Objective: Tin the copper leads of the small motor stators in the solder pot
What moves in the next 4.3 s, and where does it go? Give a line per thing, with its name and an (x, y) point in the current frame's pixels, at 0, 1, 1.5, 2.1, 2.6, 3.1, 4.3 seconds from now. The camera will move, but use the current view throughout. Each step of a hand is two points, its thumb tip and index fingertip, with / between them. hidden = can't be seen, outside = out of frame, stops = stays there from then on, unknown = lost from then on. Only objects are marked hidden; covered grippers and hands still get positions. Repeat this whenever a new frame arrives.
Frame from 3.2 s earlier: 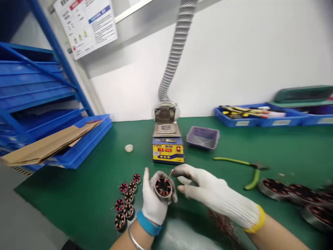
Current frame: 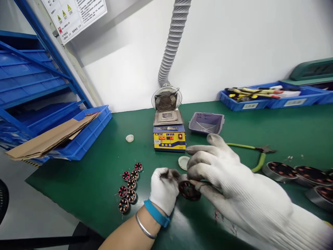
small motor stator with copper leads: (189, 189) (164, 164) (167, 166) (182, 168) (198, 159) (201, 161) (169, 100)
left hand: (169, 166)/(171, 175) (164, 165)/(162, 158) (172, 169)/(164, 154) (147, 158)/(155, 154) (201, 187)/(198, 197) (212, 205)/(209, 210) (218, 213)/(227, 200)
right hand: (199, 178)/(193, 182) (174, 171)/(178, 167) (171, 174)/(168, 165) (189, 178)/(180, 158) (201, 167)/(195, 156) (196, 154)/(197, 159) (165, 105)/(171, 99)

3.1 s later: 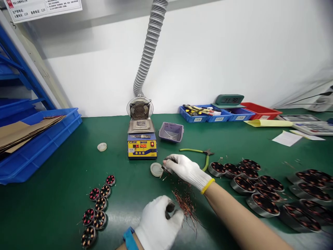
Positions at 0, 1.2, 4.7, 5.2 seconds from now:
small motor stator with copper leads: (169, 167) (143, 110) hidden (136, 179)
left hand: (178, 209)/(176, 215) (182, 214)/(188, 200) unknown
right hand: (164, 161)/(165, 165) (139, 113)/(144, 109) unknown

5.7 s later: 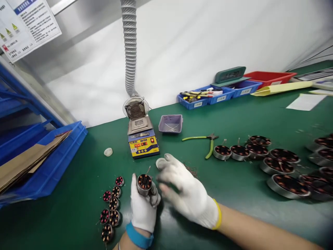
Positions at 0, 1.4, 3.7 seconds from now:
small motor stator with copper leads: (144, 185) (170, 202) (159, 196)
left hand: (136, 175)/(149, 185) (157, 180)/(173, 192) (142, 173)/(153, 183)
right hand: (161, 185)/(157, 182) (165, 184)/(166, 191) (167, 187)/(170, 197)

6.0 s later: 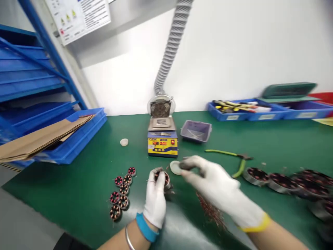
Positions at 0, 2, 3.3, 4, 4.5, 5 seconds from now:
small motor stator with copper leads: (162, 181) (186, 198) (197, 179) (192, 185) (196, 191) (193, 169)
left hand: (163, 171)/(163, 170) (157, 166)/(162, 173) (155, 168)/(158, 173) (159, 168)/(163, 180) (176, 193)/(172, 197) (168, 176)/(167, 185)
right hand: (185, 170)/(183, 167) (201, 219)/(175, 189) (205, 175)/(184, 177) (195, 192)/(179, 177) (197, 183)/(186, 189) (196, 170)/(187, 162)

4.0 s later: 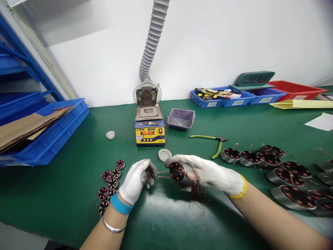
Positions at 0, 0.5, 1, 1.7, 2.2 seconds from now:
small motor stator with copper leads: (180, 172) (184, 177) (181, 156) (175, 145) (175, 143)
left hand: (148, 160)/(152, 171) (165, 182)/(161, 186) (157, 166)/(155, 174) (177, 193)/(172, 195) (179, 197)/(173, 194)
right hand: (183, 179)/(167, 166) (185, 170)/(174, 176) (183, 157)/(175, 150) (172, 145)/(173, 141) (176, 146)/(170, 135)

